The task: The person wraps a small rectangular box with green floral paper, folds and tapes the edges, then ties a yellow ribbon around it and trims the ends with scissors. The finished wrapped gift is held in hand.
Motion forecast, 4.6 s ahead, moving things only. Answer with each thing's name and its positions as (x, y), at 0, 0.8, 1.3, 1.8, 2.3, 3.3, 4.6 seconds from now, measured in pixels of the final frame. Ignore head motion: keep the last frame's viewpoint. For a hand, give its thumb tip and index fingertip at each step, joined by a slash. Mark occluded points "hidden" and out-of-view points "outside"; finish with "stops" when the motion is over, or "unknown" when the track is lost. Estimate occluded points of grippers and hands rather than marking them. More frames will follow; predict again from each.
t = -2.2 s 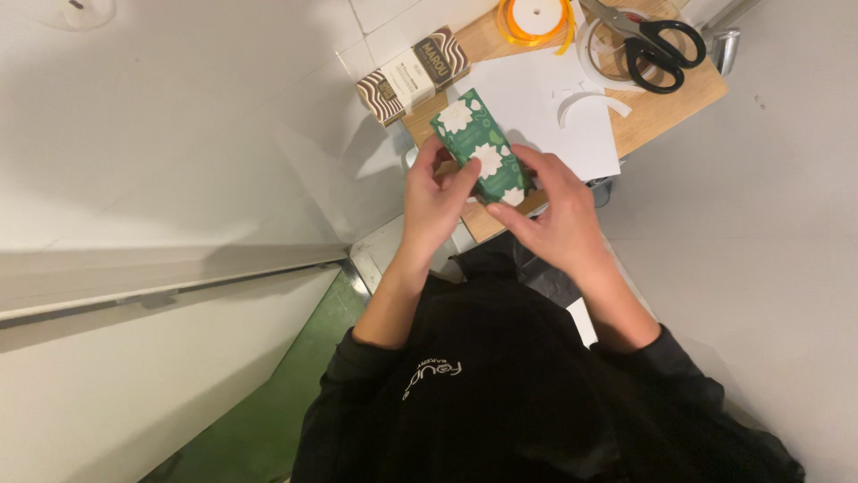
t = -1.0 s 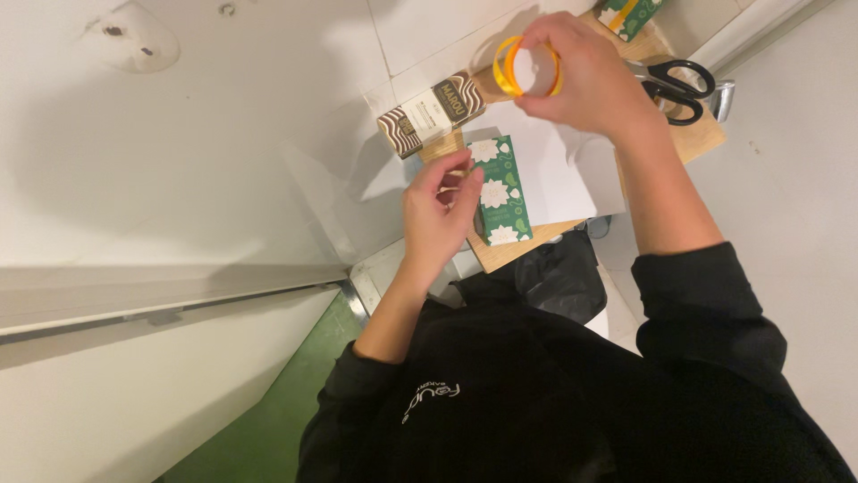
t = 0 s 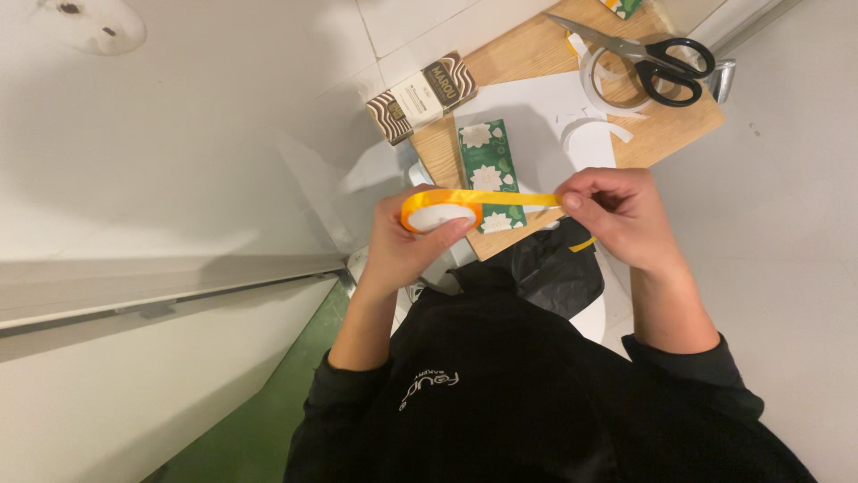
green floral wrapped gift box: (491, 176) (491, 176) (491, 176) (491, 176) (491, 176) (502, 171) (553, 236)
yellow ribbon spool: (441, 212) (315, 214) (269, 218) (244, 198) (371, 106) (528, 80) (528, 80)
length of yellow ribbon: (520, 200) (502, 190) (516, 190) (533, 185) (618, 250) (549, 223) (548, 214)
left hand: (463, 224)/(464, 205) (316, 215)/(318, 193) (257, 215)/(268, 197) (242, 208)/(251, 190) (375, 119)/(362, 91) (528, 168)/(445, 124) (560, 238)/(551, 198)
right hand: (567, 199)/(561, 200) (666, 189)/(661, 193) (755, 187)/(746, 197) outside (837, 365)/(825, 367) (556, 231)/(553, 230) (578, 222)/(581, 223)

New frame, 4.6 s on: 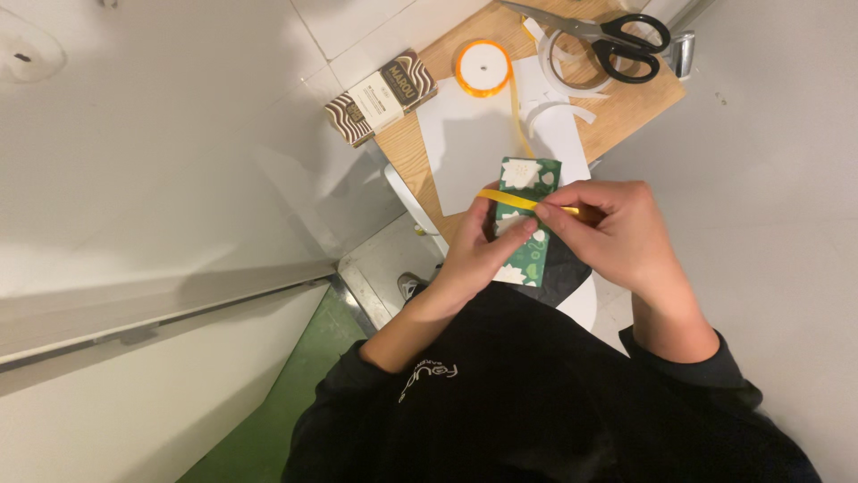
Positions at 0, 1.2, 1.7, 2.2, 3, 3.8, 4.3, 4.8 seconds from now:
green floral wrapped gift box: (523, 223) (506, 233) (531, 306) (483, 229) (496, 218) (497, 220) (493, 236) (519, 243)
length of yellow ribbon: (516, 201) (535, 230) (542, 277) (496, 232) (514, 209) (498, 206) (517, 194) (531, 238)
left hand: (529, 224)/(520, 185) (503, 216)/(509, 199) (542, 305)/(548, 254) (486, 217)/(490, 172) (504, 201)/(482, 175) (501, 200)/(489, 177) (505, 229)/(493, 202) (512, 270)/(513, 200)
right hand: (545, 207)/(548, 207) (612, 233)/(612, 236) (536, 243)/(528, 215) (537, 224)/(528, 221) (521, 228)/(523, 220) (518, 187)/(482, 194) (544, 167)/(543, 144) (521, 195)/(531, 179)

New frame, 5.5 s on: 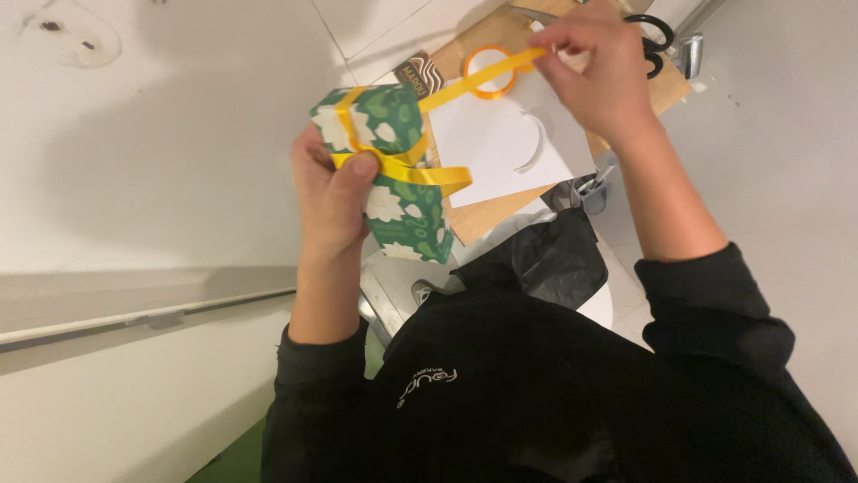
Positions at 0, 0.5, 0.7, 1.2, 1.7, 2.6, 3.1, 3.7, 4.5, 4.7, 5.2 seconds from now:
green floral wrapped gift box: (389, 172) (284, 235) (236, 248) (324, 213) (387, 201) (356, 152) (312, 165) (368, 86) (474, 182) (481, 185) (436, 223)
length of yellow ribbon: (395, 164) (309, 261) (295, 284) (322, 220) (388, 181) (373, 161) (351, 221) (379, 61) (492, 159) (495, 157) (449, 194)
curved white tape backing strip: (539, 138) (539, 138) (534, 137) (526, 136) (526, 33) (522, 42) stops
left hand: (369, 160)/(376, 111) (254, 261)/(239, 180) (203, 272)/(160, 184) (290, 207)/(276, 148) (373, 173)/(376, 133) (306, 106)/(362, 86) (270, 152)/(312, 106) (366, 61)/(342, 37) (483, 159)/(477, 140) (490, 166)/(483, 147) (439, 191)/(449, 179)

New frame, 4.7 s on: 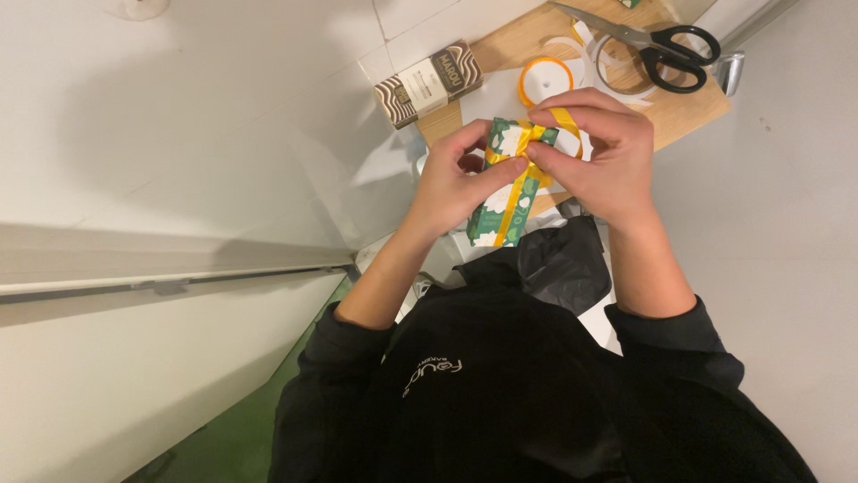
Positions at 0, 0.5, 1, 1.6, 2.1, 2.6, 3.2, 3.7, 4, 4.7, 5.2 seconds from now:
green floral wrapped gift box: (509, 184) (456, 218) (390, 205) (328, 225) (339, 254) (344, 261) (337, 262) (345, 270) (358, 274) (369, 266) (367, 268)
black-handled scissors: (652, 47) (652, 47) (659, 26) (510, 210) (439, 174) (420, 155) (421, 169) (443, 184) (465, 193) (502, 183) (517, 176)
length of yellow ribbon: (528, 157) (473, 189) (401, 177) (331, 200) (347, 230) (355, 239) (347, 238) (355, 244) (368, 250) stops
left hand: (521, 165)/(516, 145) (463, 186)/(474, 175) (390, 167)/(406, 157) (316, 193)/(325, 167) (339, 228)/(354, 214) (348, 235)/(363, 218) (342, 234)/(356, 219) (349, 242)/(362, 227) (361, 248)/(374, 232) (368, 240)/(382, 225) (363, 243)/(376, 228)
right hand: (533, 148)/(537, 115) (575, 57)/(565, 54) (674, 67)/(677, 20) (547, 262)/(497, 245) (486, 212)/(435, 218) (483, 198)/(438, 201) (492, 216)/(447, 215) (516, 225)/(458, 220) (527, 225)/(470, 225) (549, 218)/(495, 220) (548, 214)/(506, 205)

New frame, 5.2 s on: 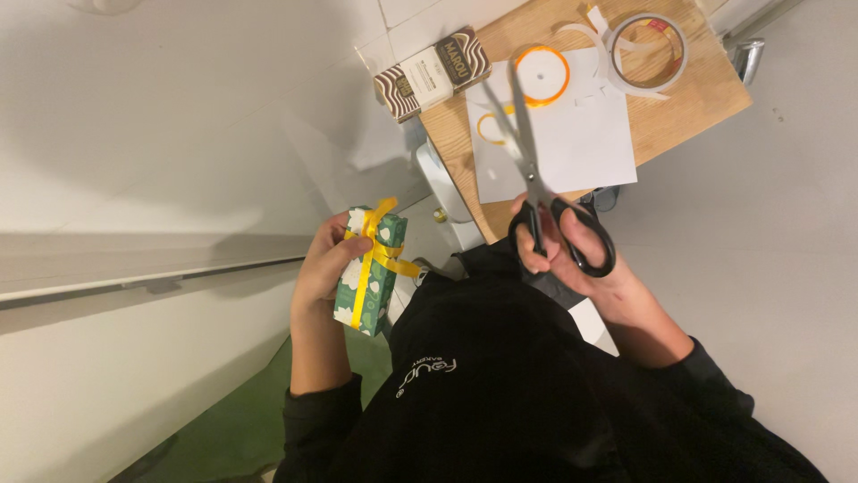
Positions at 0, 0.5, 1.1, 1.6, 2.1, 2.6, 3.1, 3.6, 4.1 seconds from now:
green floral wrapped gift box: (370, 271) (367, 274) (428, 245) (478, 215) (491, 202) (490, 200) (489, 200) (497, 199) (493, 210)
black-handled scissors: (539, 192) (612, 158) (682, 72) (666, 58) stops
length of yellow ribbon: (375, 247) (371, 253) (433, 218) (485, 188) (497, 179) (501, 180) (498, 176) (500, 174) (490, 192)
left hand: (366, 245)/(379, 229) (362, 249)/(372, 231) (426, 215)/(431, 198) (482, 184)/(481, 161) (494, 178)/(488, 152) (498, 178)/(485, 160) (496, 176)/(488, 154) (502, 174)/(493, 150) (501, 147)/(492, 153)
right hand: (565, 223)/(518, 210) (610, 190)/(626, 159) (681, 112)/(695, 71) (661, 93)/(673, 67) (527, 175)/(513, 155) (538, 145)/(507, 135) (514, 167)/(509, 144) (511, 177)/(508, 171) (500, 195)/(512, 195)

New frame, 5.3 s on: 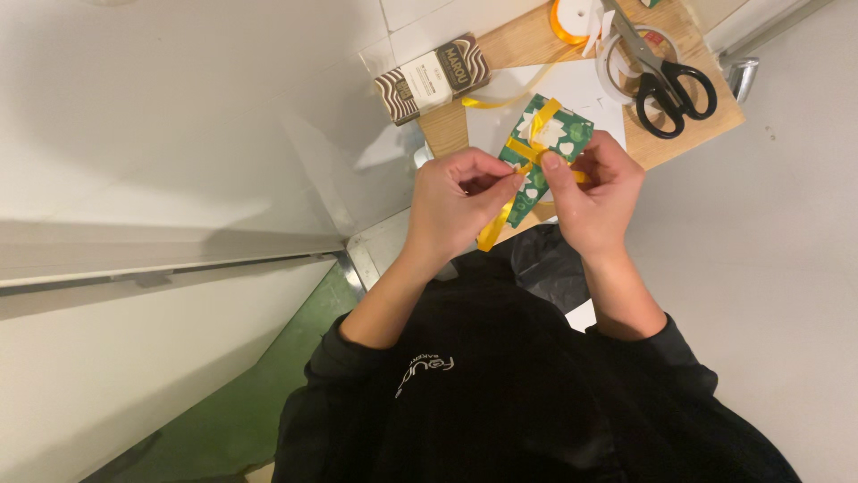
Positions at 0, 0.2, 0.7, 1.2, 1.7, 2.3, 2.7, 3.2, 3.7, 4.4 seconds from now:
green floral wrapped gift box: (540, 158) (542, 159) (535, 166) (524, 199) (517, 208) (556, 133) (576, 102) (593, 101) (584, 103) (592, 101)
length of yellow ribbon: (534, 156) (535, 155) (526, 164) (526, 180) (511, 186) (543, 131) (570, 98) (597, 82) (586, 84) (578, 86)
left hand: (519, 180)/(507, 177) (512, 175)/(486, 176) (514, 174)/(486, 175) (518, 183)/(501, 140) (514, 154)/(506, 144) (524, 128)/(516, 123) (508, 98)/(504, 99) (492, 154)/(534, 114) (475, 126)/(542, 119) (495, 151)/(522, 135)
right hand: (550, 155)/(558, 148) (552, 159)/(563, 146) (545, 169)/(556, 152) (542, 179)/(540, 166) (529, 184)/(529, 178) (562, 139)/(586, 135) (589, 110)/(614, 97) (627, 89)/(622, 74) (618, 93)/(614, 76) (617, 92)/(621, 83)

